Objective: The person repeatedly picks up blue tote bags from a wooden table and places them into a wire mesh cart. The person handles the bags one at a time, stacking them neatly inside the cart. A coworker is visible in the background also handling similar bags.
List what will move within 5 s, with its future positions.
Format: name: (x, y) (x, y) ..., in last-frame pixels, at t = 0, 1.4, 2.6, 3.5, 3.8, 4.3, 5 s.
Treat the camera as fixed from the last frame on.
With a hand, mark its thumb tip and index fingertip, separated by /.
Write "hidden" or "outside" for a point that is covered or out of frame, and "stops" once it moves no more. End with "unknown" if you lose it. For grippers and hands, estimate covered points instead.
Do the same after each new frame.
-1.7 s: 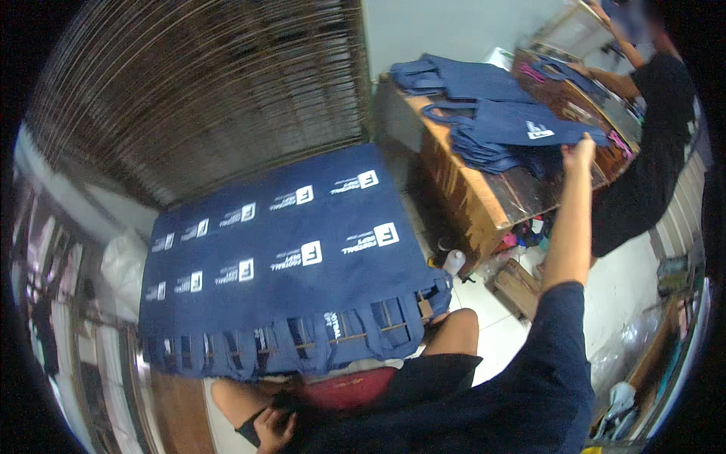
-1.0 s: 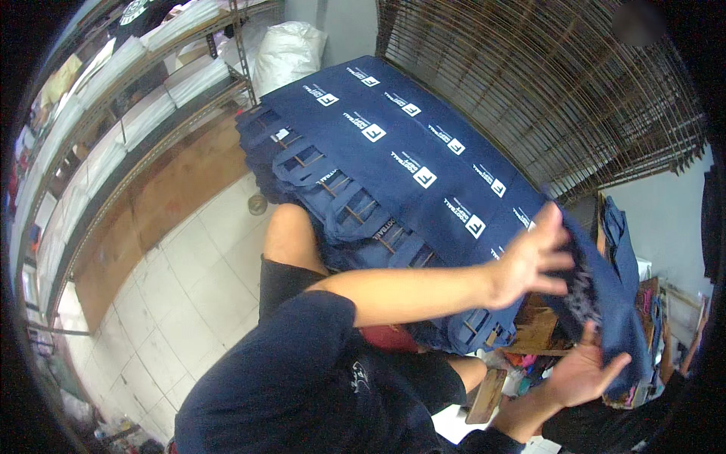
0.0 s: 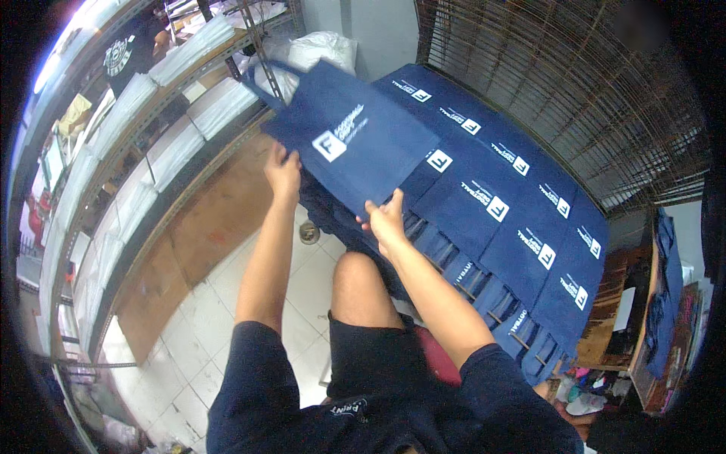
blue printed tote bag: (354, 138) (345, 169) (345, 159) stops
blue printed tote bag: hidden hidden (670, 332) (627, 344) (607, 302) (548, 167) (406, 210)
left hand: (298, 153)/(278, 141) (297, 176)/(287, 171) (411, 365)/(416, 347) (548, 283)/(567, 307) (602, 241)/(608, 239) (534, 87)/(532, 104) (356, 209)/(335, 199)
right hand: (367, 201)/(385, 190) (446, 258)/(459, 243) (662, 380)/(655, 365) (649, 399)/(675, 333) (630, 379)/(630, 336) (540, 317)/(542, 304) (511, 252)/(509, 248)

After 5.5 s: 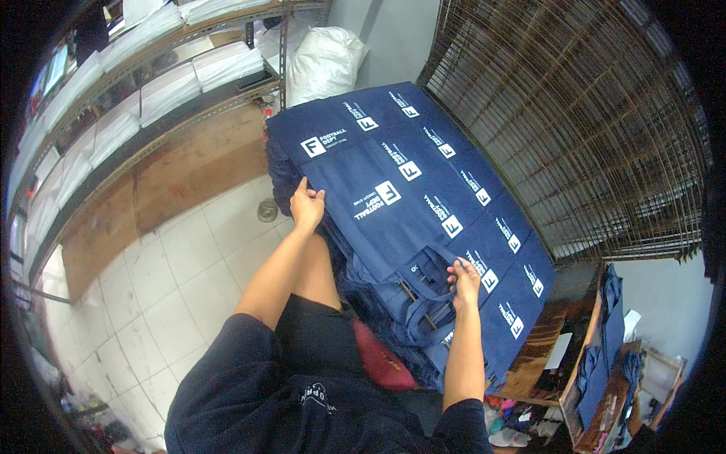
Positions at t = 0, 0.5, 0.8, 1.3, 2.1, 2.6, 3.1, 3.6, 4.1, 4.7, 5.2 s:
left hand: (319, 192)/(301, 177) (317, 191)/(299, 177) (316, 190)/(298, 176) (356, 263)/(344, 251) (378, 389)/(378, 373) (376, 387)/(376, 371) (377, 387)/(378, 371) (375, 389)/(377, 374) (368, 381)/(368, 367) (366, 371)/(365, 358) (362, 372)/(362, 360)
right hand: (455, 261)/(455, 258) (452, 262)/(453, 257) (451, 271)/(456, 264) (488, 354)/(496, 349) (405, 438)/(426, 413) outside/(420, 413) (401, 446)/(417, 404) (429, 417)/(423, 415) (501, 414)/(502, 412) (594, 416)/(575, 418) (575, 423)/(574, 432)

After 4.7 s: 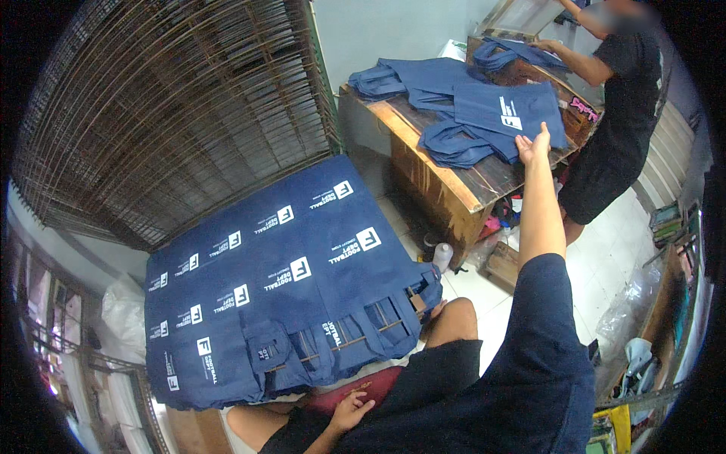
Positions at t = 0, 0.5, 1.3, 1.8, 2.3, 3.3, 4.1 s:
blue printed tote bag: (510, 111) (505, 116) (576, 105) (449, 246) (351, 232) (272, 338) (270, 340)
left hand: (373, 403)/(365, 395) (375, 405)/(367, 398) (379, 378)/(372, 360) (340, 245)/(315, 178) (253, 117)/(255, 122) (243, 380)/(227, 377) (245, 385)/(232, 384)
right hand: (543, 120)/(539, 142) (545, 145)/(558, 144) (601, 66)/(601, 37) (557, 52)/outside (391, 409)/(349, 396) (368, 292)/(369, 290) (366, 296)/(368, 289)

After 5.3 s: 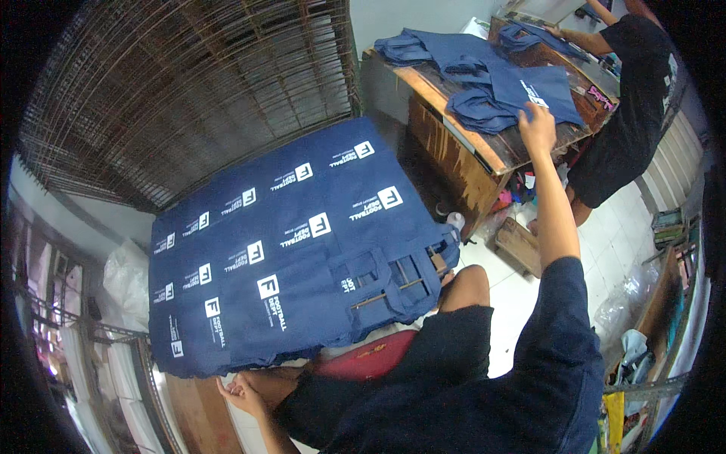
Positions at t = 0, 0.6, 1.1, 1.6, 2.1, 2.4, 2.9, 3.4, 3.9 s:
blue printed tote bag: (533, 91) (538, 96) (487, 93) (344, 224) (350, 287) (349, 282) stops
left hand: (238, 378)/(217, 379) (232, 377)/(213, 374) (373, 246)/(443, 236) (277, 280)/(295, 254) (319, 331)/(306, 324) (315, 332)/(294, 325) (316, 336)/(296, 329) (314, 341)/(291, 334) (216, 57)/(199, 21)
right hand: (520, 113)/(525, 105) (511, 80)/(511, 78) (587, 16)/(578, 6) (551, 170)/(505, 155) (466, 225)/(466, 221) (465, 217)/(465, 213) (460, 210)/(459, 206) (465, 217)/(470, 209) (509, 221)/(518, 209)

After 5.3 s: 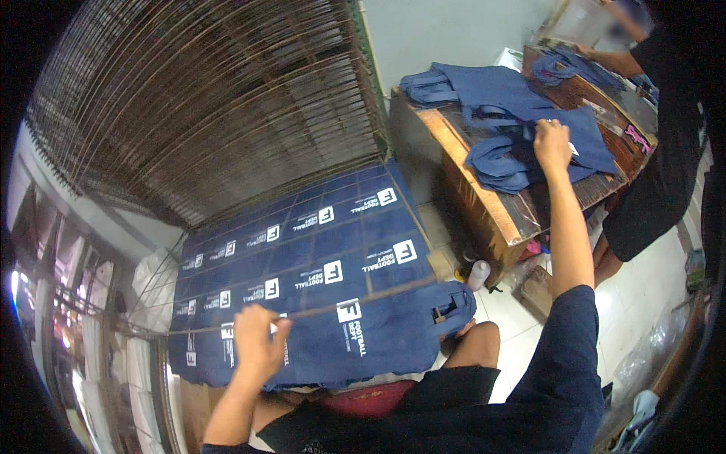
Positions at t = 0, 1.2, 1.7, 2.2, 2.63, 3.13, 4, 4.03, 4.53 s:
wire mesh rack shelf: (284, 255) (294, 285) stops
blue printed tote bag: (571, 142) (150, 357) (161, 302) (166, 259) (188, 269) (192, 261) stops
left hand: (288, 322)/(277, 321) (126, 364)/(144, 351) (121, 295)/(125, 290) (169, 284)/(171, 283) (193, 288)/(190, 291) (200, 280)/(198, 286) (196, 281)/(198, 284) (195, 278)/(199, 281) (261, 363)/(254, 349)
right hand: (540, 130)/(541, 125) (160, 378)/(147, 371) (277, 369)/(265, 353) (496, 354)/(499, 352) (501, 350)/(505, 349) (508, 352)/(515, 337) (495, 353)/(504, 349) (492, 355)/(503, 351) (502, 321)/(507, 322)

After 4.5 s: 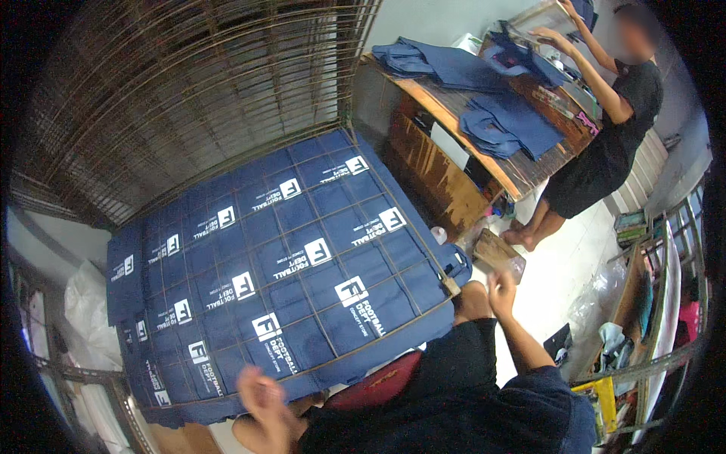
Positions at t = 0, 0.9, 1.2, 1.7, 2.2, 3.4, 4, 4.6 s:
blue printed tote bag: hidden (525, 120) (530, 135) (564, 200) (170, 453) (163, 252) (161, 252) (152, 262)
left hand: (272, 384)/(251, 368) (389, 394)/(375, 378) (394, 394)/(382, 380) (416, 387)/(407, 380) (428, 378)/(411, 381) (440, 373)/(424, 374) (442, 371)/(426, 371) (433, 383)/(418, 381)
right hand: (492, 275)/(495, 276) (521, 139)/(519, 132) (555, 166)/(556, 161) (572, 142)/(540, 95) (196, 363)/(165, 368) (199, 251)/(200, 227) (194, 253)/(198, 227) (267, 241)/(262, 217)

